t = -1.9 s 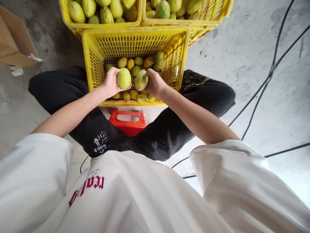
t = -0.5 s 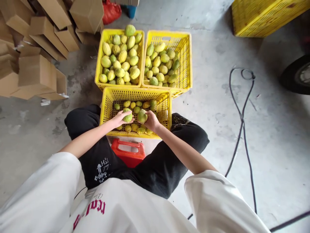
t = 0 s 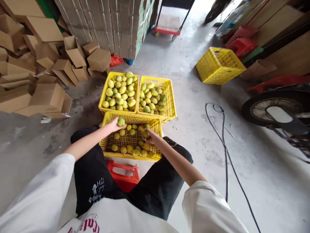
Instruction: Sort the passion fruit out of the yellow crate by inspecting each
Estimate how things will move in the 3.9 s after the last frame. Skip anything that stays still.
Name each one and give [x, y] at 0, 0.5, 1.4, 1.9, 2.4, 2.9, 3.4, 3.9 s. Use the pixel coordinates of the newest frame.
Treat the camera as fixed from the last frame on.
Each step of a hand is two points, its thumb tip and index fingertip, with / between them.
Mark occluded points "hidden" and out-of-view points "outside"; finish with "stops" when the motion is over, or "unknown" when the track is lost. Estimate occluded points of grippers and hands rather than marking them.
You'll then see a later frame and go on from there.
smooth yellow passion fruit: hidden hidden [118, 149] [119, 146] [122, 142] [115, 172] [115, 168] [116, 169]
wrinkled yellow passion fruit: hidden hidden [125, 151] [124, 148] [134, 142] [141, 172] [138, 167] [136, 165]
left hand: [118, 117]/[121, 117] [120, 133]/[117, 131] [119, 154]/[119, 149] [120, 150]/[120, 144] [122, 139]/[124, 135] [113, 164]/[114, 165] [112, 160]/[116, 161] [116, 161]/[119, 161]

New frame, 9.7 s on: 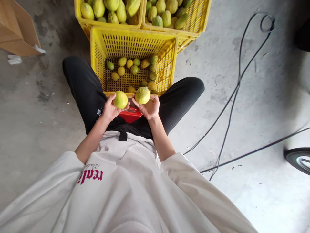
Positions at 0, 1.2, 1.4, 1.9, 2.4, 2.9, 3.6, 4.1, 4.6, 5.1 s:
wrinkled yellow passion fruit: [142, 95] [140, 99] [140, 98] [142, 96] [139, 96] [139, 98] [139, 96] [139, 97] [138, 98] [136, 101]
left hand: [115, 90]/[122, 92] [117, 93]/[122, 91] [119, 92]/[121, 90] [120, 92]/[122, 92] [120, 93]/[121, 92] [123, 95]/[123, 94] stops
right hand: [148, 92]/[142, 87] [142, 92]/[139, 89] [144, 92]/[141, 90] [146, 87]/[142, 89] [145, 91]/[141, 90] [141, 92]/[139, 91] [144, 91]/[140, 88] [145, 92]/[142, 88] [143, 94]/[141, 90] [136, 98]/[139, 93]

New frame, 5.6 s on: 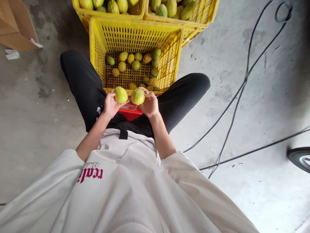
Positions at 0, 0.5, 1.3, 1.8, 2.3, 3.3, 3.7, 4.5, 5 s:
wrinkled yellow passion fruit: [138, 96] [139, 98] [139, 96] [140, 95] [137, 93] [144, 94] [142, 93] [141, 94] [143, 91]
left hand: [115, 92]/[119, 89] [118, 90]/[121, 91] [123, 91]/[125, 93] [119, 90]/[122, 90] [117, 89]/[121, 87] stops
right hand: [143, 91]/[141, 89] [141, 90]/[138, 90] [141, 89]/[136, 89] [140, 90]/[142, 87] [143, 91]/[141, 85] [149, 84]/[143, 87] [147, 89]/[144, 87] stops

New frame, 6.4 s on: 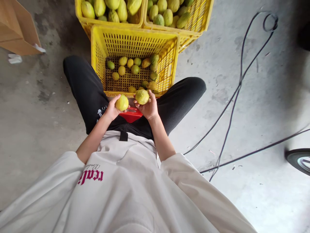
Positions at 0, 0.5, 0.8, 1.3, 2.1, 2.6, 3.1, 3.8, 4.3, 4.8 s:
smooth yellow passion fruit: [122, 102] [120, 100] [120, 100] [120, 101] [126, 88] hidden hidden hidden hidden hidden
wrinkled yellow passion fruit: [142, 97] [142, 95] [140, 98] [135, 90] hidden hidden hidden hidden hidden hidden
left hand: [119, 93]/[124, 97] [118, 92]/[119, 94] [117, 97]/[117, 94] [119, 97]/[117, 95] [125, 81]/[124, 79] [133, 77]/[133, 78] [129, 100]/[131, 98] [130, 100]/[133, 99] [130, 99]/[132, 100] [129, 98]/[131, 99]
right hand: [147, 88]/[139, 92] [148, 90]/[141, 91] [144, 90]/[139, 94] [136, 81]/[135, 85] [160, 70]/[158, 67] [151, 85]/[148, 83] [148, 95]/[147, 93] [150, 98]/[147, 99] [145, 104]/[141, 101] [142, 101]/[139, 101]

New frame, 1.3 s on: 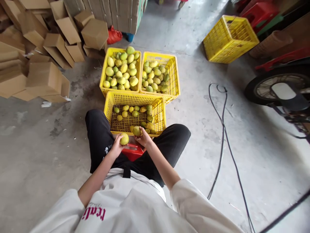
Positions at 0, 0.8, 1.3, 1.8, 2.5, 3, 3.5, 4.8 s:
smooth yellow passion fruit: [124, 139] [130, 129] hidden hidden hidden hidden hidden hidden
left hand: [124, 135]/[122, 134] [129, 124]/[128, 122] [135, 121]/[135, 121] [132, 138]/[133, 136] stops
right hand: [138, 124]/[137, 127] [155, 118]/[153, 116] [149, 127]/[147, 125] [148, 134]/[147, 133] [149, 137]/[147, 138] [145, 142]/[142, 139] [143, 139]/[140, 139] [136, 129]/[137, 125]

